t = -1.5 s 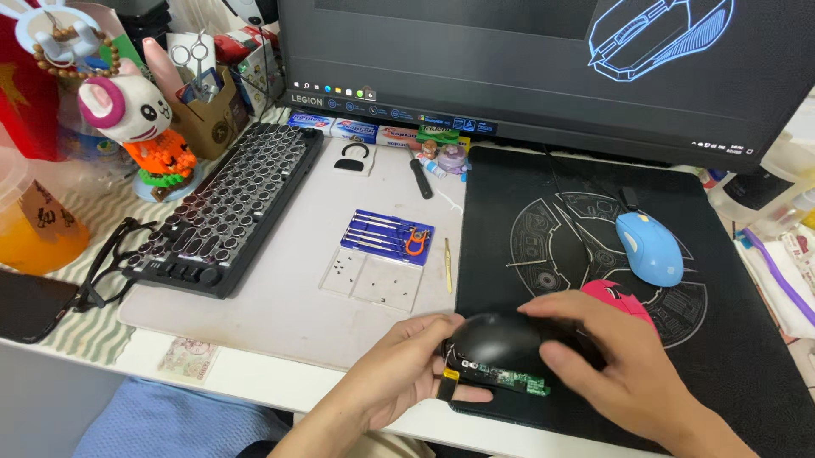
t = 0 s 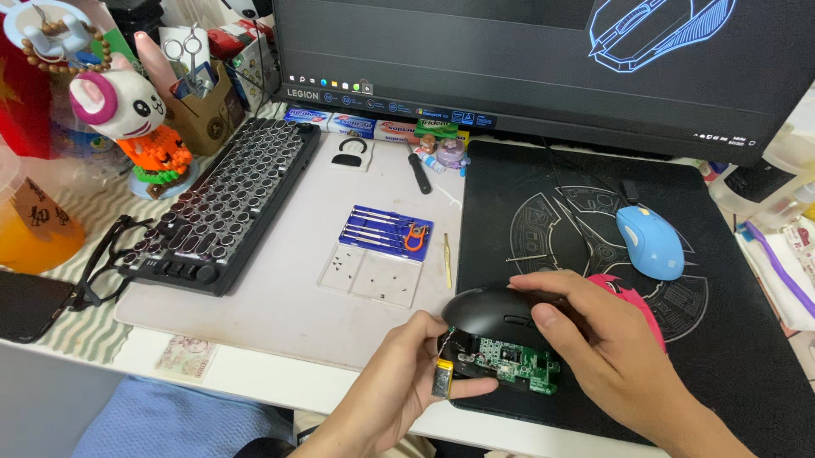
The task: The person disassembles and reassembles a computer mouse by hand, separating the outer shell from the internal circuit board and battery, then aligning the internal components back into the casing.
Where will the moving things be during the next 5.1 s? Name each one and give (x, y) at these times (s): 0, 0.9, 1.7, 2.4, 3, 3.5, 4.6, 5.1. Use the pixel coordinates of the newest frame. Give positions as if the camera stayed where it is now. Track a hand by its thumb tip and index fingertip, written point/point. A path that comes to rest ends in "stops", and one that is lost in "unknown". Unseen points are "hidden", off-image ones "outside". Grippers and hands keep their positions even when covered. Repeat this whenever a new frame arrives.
black mouse base with green circuit board: (504, 361) (505, 360) (506, 362) (508, 362) (505, 361) (503, 363) (485, 369) (500, 363)
left hand: (446, 328)/(479, 329) (454, 330)/(482, 345) (459, 328)/(490, 342) (459, 330)/(484, 337) (460, 330)/(489, 328) (461, 326)/(486, 323) (465, 327)/(473, 309) (469, 340)/(479, 300)
right hand: (542, 311)/(513, 283) (548, 298)/(518, 275) (547, 300)/(519, 274) (552, 301)/(523, 273) (555, 299)/(523, 275) (553, 301)/(522, 276) (540, 319)/(513, 291) (528, 316)/(503, 286)

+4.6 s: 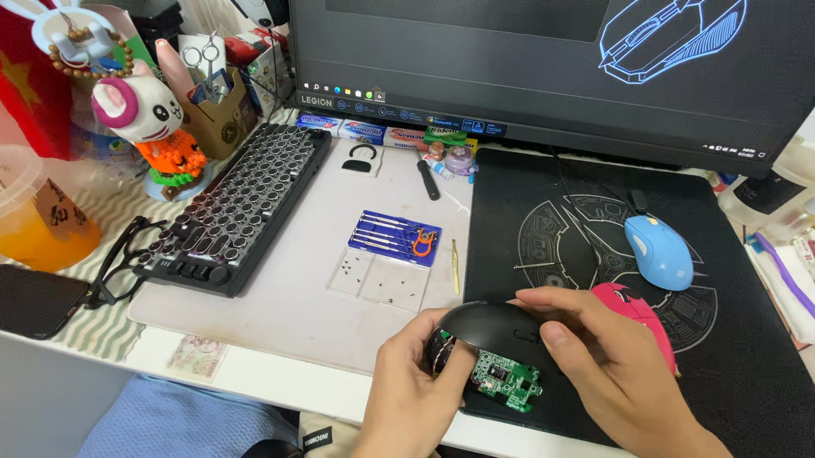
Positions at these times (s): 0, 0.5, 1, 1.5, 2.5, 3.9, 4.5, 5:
black mouse top shell: (497, 329) (498, 325) (489, 324) (559, 290) (589, 315) (604, 333) (613, 336) (602, 339)
black mouse base with green circuit board: (494, 374) (509, 369) (487, 366) (533, 306) (557, 322) (574, 346) (580, 352) (568, 358)
small silver battery with yellow tape: hidden (457, 391) (473, 396) (498, 396) (554, 396) (564, 421) (569, 426) (557, 435)
left hand: (474, 332)/(482, 315) (478, 345)/(488, 306) (449, 305)/(484, 300) (575, 355)/(523, 287) (603, 390)/(566, 379) (597, 406)/(597, 338) (601, 417)/(599, 361) (582, 421)/(582, 355)
right hand: (550, 325)/(523, 297) (537, 322)/(512, 292) (541, 329)/(501, 298) (570, 291)/(563, 262) (593, 315)/(577, 270) (623, 349)/(600, 286) (631, 368)/(601, 293) (611, 379)/(596, 298)

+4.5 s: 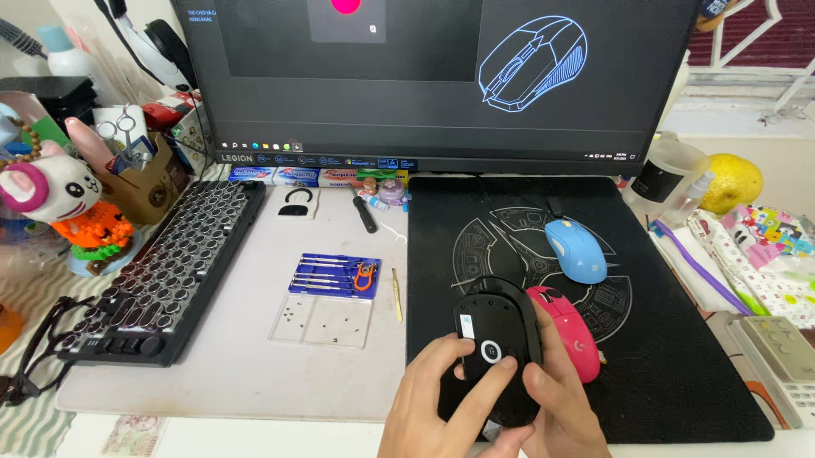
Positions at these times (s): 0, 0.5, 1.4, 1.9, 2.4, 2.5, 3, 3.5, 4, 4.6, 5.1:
black mouse top shell: (520, 337) (516, 341) (507, 359) (497, 348) (492, 350) (488, 349) (458, 353) (460, 345) (494, 338) (503, 321) (501, 323)
black mouse base with green circuit board: (494, 358) (489, 365) (480, 381) (481, 371) (485, 362) (481, 359) (444, 364) (445, 354) (475, 346) (486, 330) (477, 333)
small silver battery with yellow tape: (492, 430) (487, 441) outside (506, 450) (501, 449) (498, 450) (465, 443) (463, 440) (492, 431) (494, 406) (496, 408)
left hand: (520, 415)/(510, 363) (512, 422)/(501, 360) (485, 371)/(473, 309) (465, 336)/(461, 313) (501, 430)/(454, 350) (501, 433)/(453, 355) (454, 417)/(414, 343) (455, 394)/(442, 356) (481, 392)/(475, 364) (471, 373)/(477, 379) (489, 374)/(482, 334)
right hand: (531, 365)/(510, 299) (518, 378)/(510, 304) (525, 377)/(490, 311) (515, 343)/(478, 315) (520, 340)/(472, 341) (516, 343)/(473, 327) (467, 357)/(441, 306) (468, 346)/(449, 296) (500, 338)/(481, 286) (509, 318)/(479, 300) (501, 329)/(495, 276)

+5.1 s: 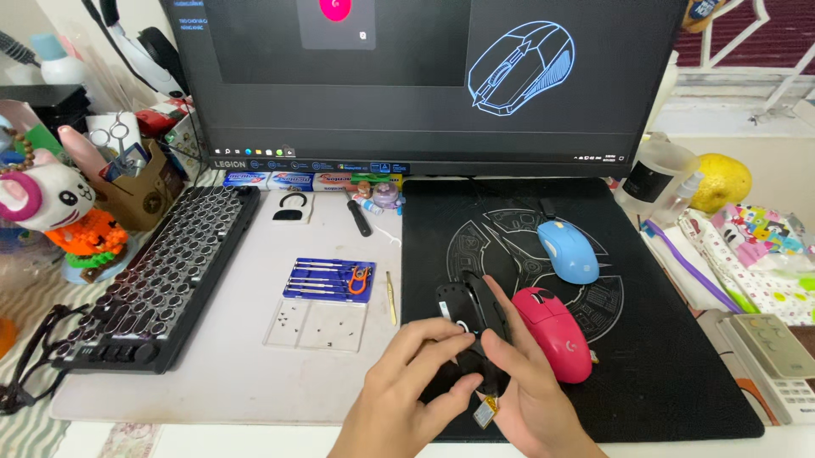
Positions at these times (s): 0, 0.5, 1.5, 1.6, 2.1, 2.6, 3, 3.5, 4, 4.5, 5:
black mouse top shell: (489, 326) (491, 325) (445, 337) (442, 340) (421, 341) (412, 333) stops
black mouse base with green circuit board: (466, 336) (467, 338) (445, 377) (445, 378) (435, 375) (448, 363) (444, 360) (444, 360) (444, 360) (444, 348) (444, 351)
small silver battery with yellow tape: (485, 411) (486, 417) hidden hidden (430, 399) (437, 425) (431, 393) (439, 356) (429, 352) stops
left hand: (476, 377)/(469, 337) (483, 389)/(463, 393) (451, 389)/(411, 313) (448, 392)/(405, 325) (426, 386)/(393, 323) (407, 356)/(391, 323) (402, 359)/(388, 325) (402, 360)/(383, 327) (399, 359)/(382, 328) (406, 366)/(387, 336) (409, 370)/(387, 335)
right hand: (489, 332)/(483, 279) (489, 332)/(478, 283) (448, 332)/(466, 273) (447, 336)/(453, 282) (446, 321)/(433, 289) (451, 445)/(447, 392) (451, 395)/(443, 378) (477, 334)/(461, 326) (459, 386)/(460, 358) (452, 383)/(447, 365) (457, 384)/(450, 371)

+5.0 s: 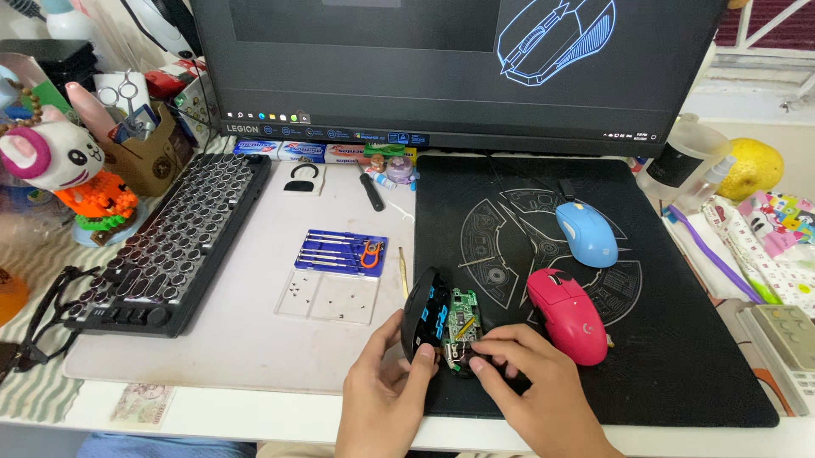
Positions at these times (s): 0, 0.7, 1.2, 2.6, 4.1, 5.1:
black mouse top shell: (425, 314) (423, 317) (433, 317) (413, 322) (397, 334) (405, 336)
black mouse base with green circuit board: (462, 331) (462, 325) (460, 336) (456, 330) (437, 328) (450, 345)
small silver battery with yellow tape: (463, 328) (463, 328) hidden hidden hidden (420, 341)
left hand: (427, 348)/(404, 312) (423, 356)/(403, 313) (442, 361)/(413, 306) (403, 331)/(427, 289) (390, 344)/(414, 293) (413, 363)/(381, 289)
right hand: (475, 364)/(468, 351) (460, 348)/(456, 337) (457, 320)/(450, 295) (435, 366)/(448, 330) (456, 381)/(454, 324) (454, 399)/(459, 294)

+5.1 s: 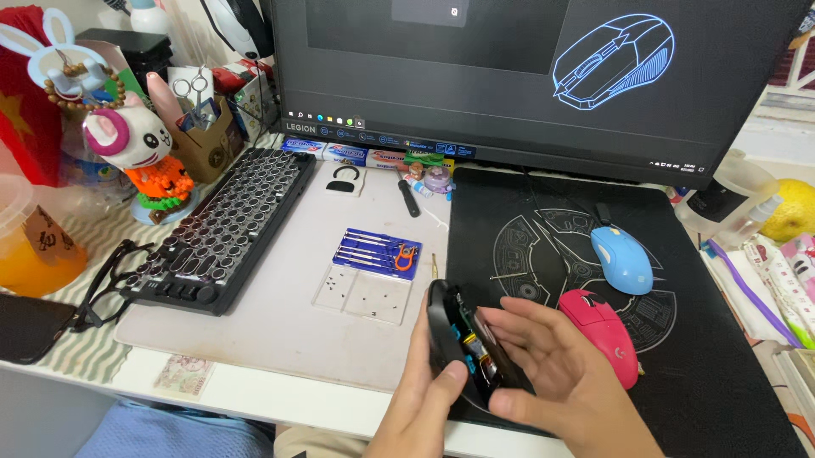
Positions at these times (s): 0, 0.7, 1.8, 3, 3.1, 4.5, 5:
black mouse top shell: (450, 338) (423, 323) (458, 350) (456, 350) (461, 352) (478, 361) (482, 362)
black mouse base with green circuit board: (493, 352) (481, 360) (521, 360) (513, 406) (517, 409) (524, 448) (528, 449)
small silver battery with yellow tape: (472, 343) (446, 347) (486, 374) (494, 376) (492, 377) (485, 387) (484, 383)
left hand: (457, 365)/(428, 291) (402, 311)/(431, 300) (458, 365)/(468, 326) (489, 403)/(473, 328) (493, 406)/(476, 331) (500, 421)/(499, 356) (504, 422)/(501, 342)
right hand: (495, 404)/(503, 304) (471, 377)/(468, 333) (497, 367)/(498, 341) (508, 381)/(491, 368) (512, 378)/(489, 364) (488, 381)/(479, 374) (492, 386)/(482, 383)

